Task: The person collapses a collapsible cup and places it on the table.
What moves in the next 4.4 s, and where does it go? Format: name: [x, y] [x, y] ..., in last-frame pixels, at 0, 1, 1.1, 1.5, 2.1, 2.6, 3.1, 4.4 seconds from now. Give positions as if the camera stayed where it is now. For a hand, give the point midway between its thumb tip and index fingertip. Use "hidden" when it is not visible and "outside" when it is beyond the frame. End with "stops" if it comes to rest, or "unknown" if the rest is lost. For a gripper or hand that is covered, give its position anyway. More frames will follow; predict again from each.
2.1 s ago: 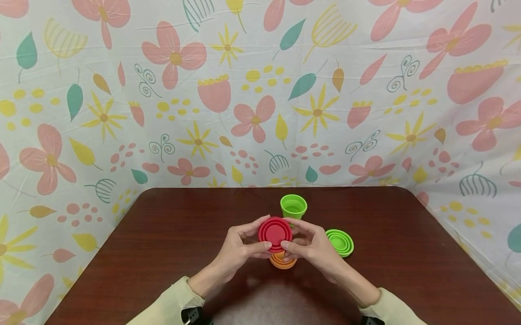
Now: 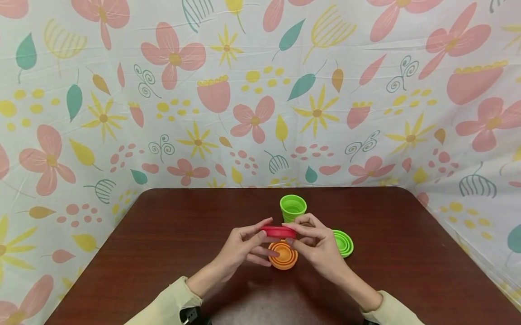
red collapsible cup: [278, 232] [277, 232] [277, 232] [276, 234] [272, 234] [266, 231] [253, 222] [234, 222]
left hand: [280, 226] [278, 231] [278, 232] [278, 233] [276, 233] [271, 230] [256, 223] [236, 221]
right hand: [294, 233] [290, 231] [290, 230] [288, 233] [283, 234] [277, 231] [264, 223] [245, 224]

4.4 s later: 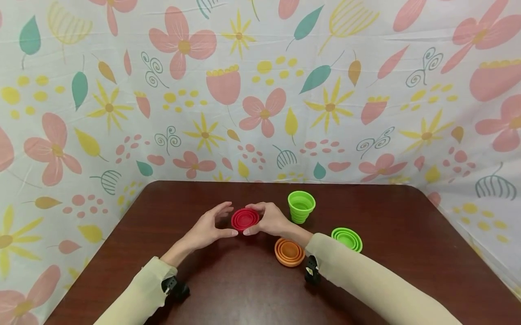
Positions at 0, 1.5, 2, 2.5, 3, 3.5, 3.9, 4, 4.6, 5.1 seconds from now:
left hand: [244, 217] [244, 221] [250, 220] [267, 225] [283, 229] [292, 210] [301, 203] [303, 204] [298, 204] [296, 204]
right hand: [252, 220] [253, 226] [255, 224] [271, 228] [296, 233] [324, 211] [320, 203] [317, 202] [312, 205] [310, 207]

